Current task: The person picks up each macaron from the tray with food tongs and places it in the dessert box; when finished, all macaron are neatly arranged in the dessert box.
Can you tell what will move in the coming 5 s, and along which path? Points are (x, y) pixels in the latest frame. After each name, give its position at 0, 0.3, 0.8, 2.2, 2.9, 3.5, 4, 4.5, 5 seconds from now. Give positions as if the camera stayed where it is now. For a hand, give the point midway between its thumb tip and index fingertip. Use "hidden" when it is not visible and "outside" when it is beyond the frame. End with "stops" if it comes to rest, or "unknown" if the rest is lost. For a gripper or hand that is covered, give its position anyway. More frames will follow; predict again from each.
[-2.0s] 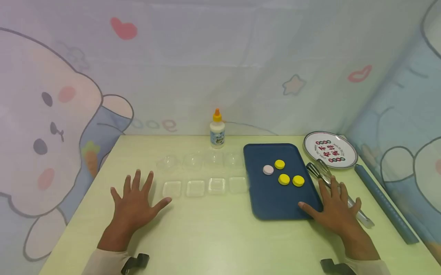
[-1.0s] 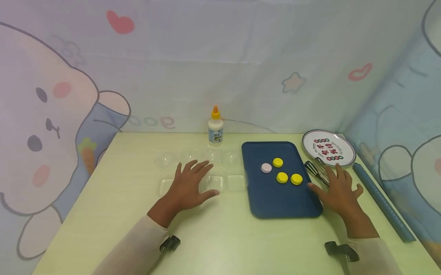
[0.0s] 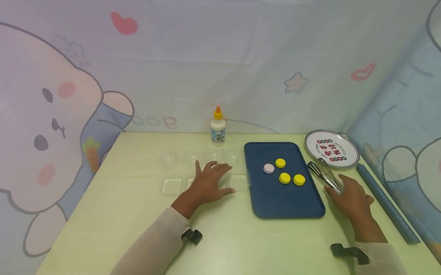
metal food tongs: (333, 183) (335, 183) (335, 181) (327, 188) (327, 188) (325, 186) (312, 184) (288, 179) (275, 177)
yellow macaron: (299, 180) (299, 180) (299, 180) (299, 180) (301, 177) (299, 173) (287, 171) (263, 171) (252, 172)
right hand: (325, 179) (325, 181) (325, 180) (317, 185) (316, 185) (313, 183) (302, 180) (281, 177) (269, 176)

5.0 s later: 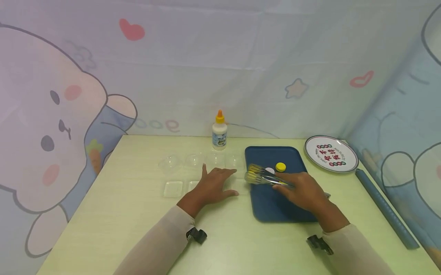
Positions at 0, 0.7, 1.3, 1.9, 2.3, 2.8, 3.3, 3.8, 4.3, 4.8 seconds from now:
metal food tongs: (276, 180) (265, 183) (263, 183) (275, 179) (286, 178) (305, 179) (310, 186) (310, 188) (310, 188) (303, 183)
yellow macaron: (252, 175) (241, 180) (240, 183) stops
yellow macaron: (285, 182) (285, 182) (285, 182) (285, 182) (285, 182) (285, 182) (285, 182) (286, 182) (287, 180) (279, 175)
left hand: (235, 178) (235, 178) (235, 178) (229, 179) (220, 180) (216, 181) (215, 180) unknown
right hand: (269, 179) (258, 181) (256, 182) (268, 177) (280, 176) (296, 177) (301, 184) (301, 186) (300, 185) (294, 181)

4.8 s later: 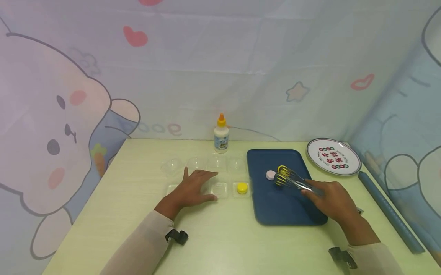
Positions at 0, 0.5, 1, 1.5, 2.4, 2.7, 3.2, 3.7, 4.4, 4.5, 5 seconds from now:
metal food tongs: (305, 186) (287, 183) (264, 181) (250, 184) (240, 184) (239, 185) (241, 184) (251, 184) (271, 182) (277, 181) (292, 177)
yellow macaron: (281, 177) (264, 176) (242, 175) (229, 180) (219, 184) (219, 186) stops
right hand: (296, 184) (281, 181) (259, 180) (247, 182) (236, 183) (236, 183) (238, 182) (247, 183) (265, 179) (270, 179) (285, 174)

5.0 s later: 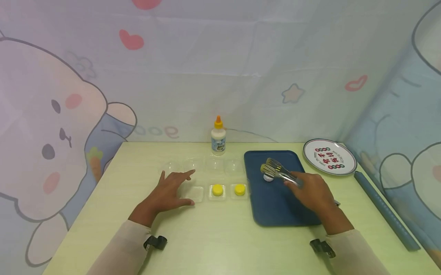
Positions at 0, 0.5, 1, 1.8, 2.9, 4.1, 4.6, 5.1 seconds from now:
metal food tongs: (289, 177) (299, 176) (300, 178) (301, 178) (276, 177) (225, 185) (214, 189) (210, 189)
yellow macaron: (280, 171) (280, 171) (280, 171) (282, 169) (255, 165) (205, 181) (196, 186) (194, 189)
right hand: (282, 175) (291, 175) (293, 177) (293, 177) (270, 175) (223, 184) (214, 187) (211, 189)

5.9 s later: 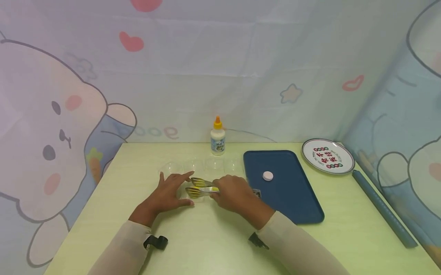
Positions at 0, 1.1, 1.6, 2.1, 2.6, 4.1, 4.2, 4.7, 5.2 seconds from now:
metal food tongs: (210, 189) (236, 180) (254, 180) (274, 178) (288, 180) (288, 183) (288, 183) (286, 180) (277, 175)
pink macaron: (267, 176) (267, 176) (267, 176) (267, 176) (267, 176) (269, 174) (270, 173) (268, 169) (259, 164)
left hand: (194, 184) (186, 183) (175, 184) (170, 187) (170, 190) unknown
right hand: (212, 188) (233, 178) (249, 178) (269, 177) (282, 179) (282, 182) (282, 182) (281, 179) (273, 174)

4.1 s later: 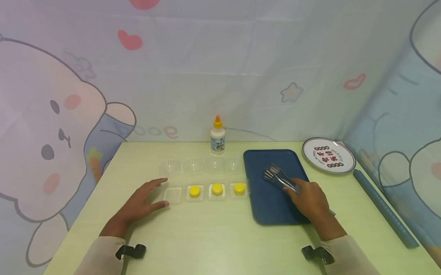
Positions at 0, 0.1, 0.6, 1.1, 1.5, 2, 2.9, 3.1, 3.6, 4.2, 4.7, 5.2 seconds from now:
metal food tongs: (288, 183) (288, 182) (286, 180) (278, 175) (266, 175) (245, 176) (201, 185) (196, 187) (191, 190) (189, 192) (190, 191) (211, 184)
pink macaron: (269, 173) (270, 172) (268, 169) (259, 164) (247, 164) (225, 166) (183, 180) (177, 183) (173, 188) (172, 191) stops
right hand: (282, 181) (282, 181) (281, 179) (273, 173) (260, 172) (241, 174) (202, 185) (198, 187) (195, 192) (193, 194) (194, 192) (210, 183)

